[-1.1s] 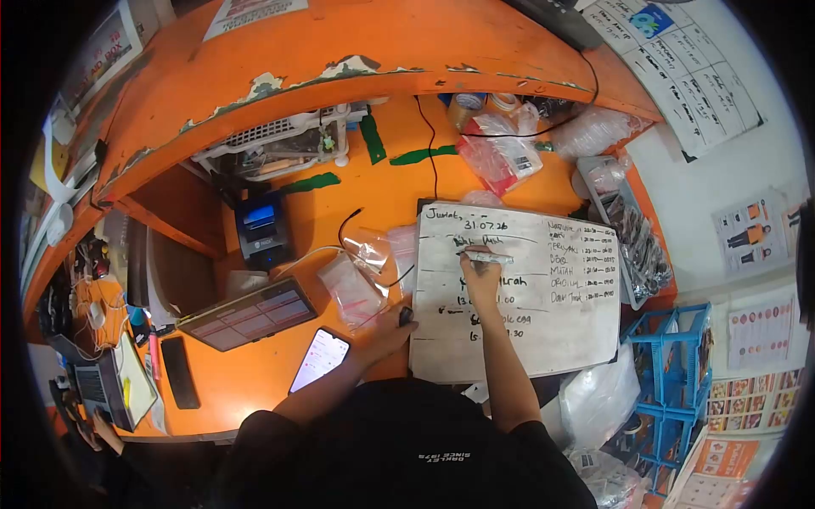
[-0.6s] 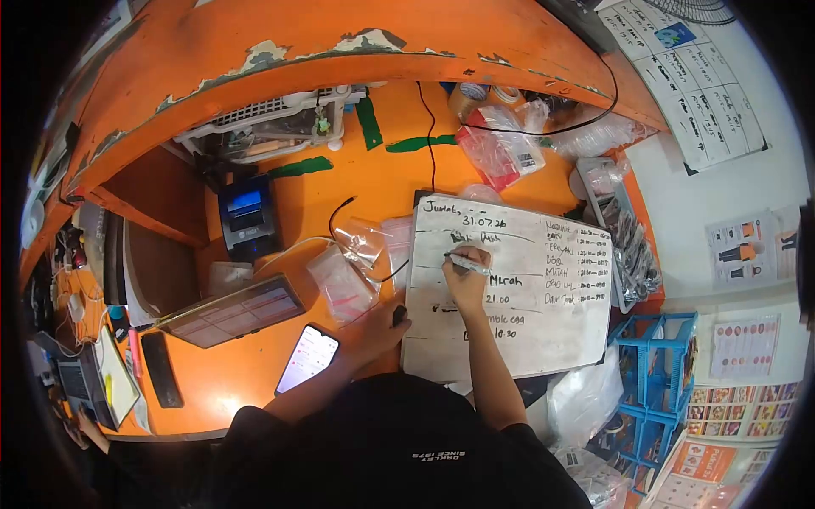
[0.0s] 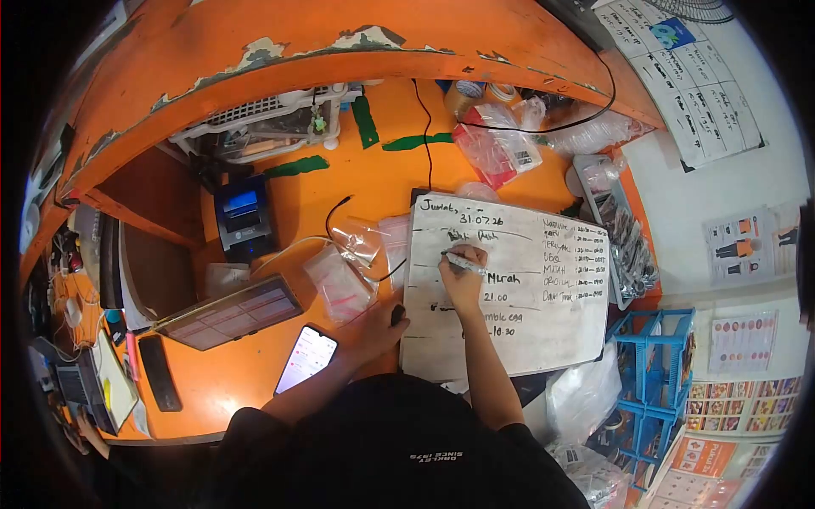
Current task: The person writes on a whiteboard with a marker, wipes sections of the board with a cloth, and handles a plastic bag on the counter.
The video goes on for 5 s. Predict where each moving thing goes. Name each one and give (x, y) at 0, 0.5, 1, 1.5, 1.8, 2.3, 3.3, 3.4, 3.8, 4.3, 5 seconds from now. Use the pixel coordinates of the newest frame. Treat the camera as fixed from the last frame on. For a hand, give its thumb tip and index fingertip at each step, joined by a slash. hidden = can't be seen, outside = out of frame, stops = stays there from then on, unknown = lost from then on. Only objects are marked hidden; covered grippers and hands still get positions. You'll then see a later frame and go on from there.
whiteboard marker: (465, 262) (461, 263) (465, 265) (463, 265) (470, 263) (469, 264) (480, 264) (479, 263) (484, 265) (496, 265) (473, 273)
right hand: (445, 258)/(451, 251) (444, 257)/(449, 251) (446, 258)/(451, 251) (445, 259)/(450, 254) (451, 257)/(458, 251) (451, 257)/(458, 251) (461, 256)/(468, 250) (460, 256)/(468, 250) (464, 258)/(470, 253) (477, 258)/(485, 253) (455, 263)/(462, 258)

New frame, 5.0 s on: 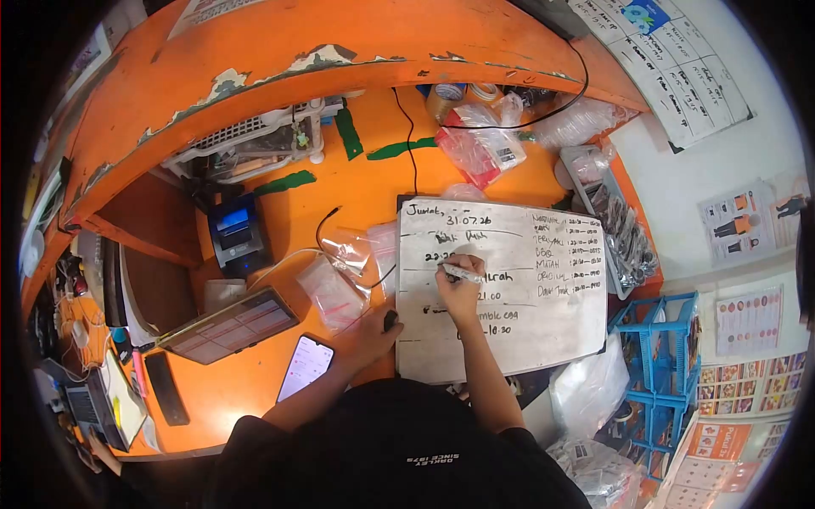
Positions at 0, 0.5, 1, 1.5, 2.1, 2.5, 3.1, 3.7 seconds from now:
whiteboard marker: (462, 274) (509, 261) (508, 259) (515, 261) (518, 260) (523, 261) (504, 313) (457, 355)
left hand: (399, 322)/(395, 308) (400, 324)/(393, 311) (398, 324)/(394, 304) (399, 324)/(393, 312) (399, 324)/(393, 311) (399, 324)/(392, 314) (400, 323)/(392, 317) (456, 360)/(458, 349)
right hand: (443, 265)/(450, 259) (490, 257)/(495, 252) (488, 254)/(494, 250) (494, 255)/(500, 253) (500, 253)/(506, 252) (505, 253)/(510, 252) (501, 295)/(488, 292) (458, 356)/(448, 351)

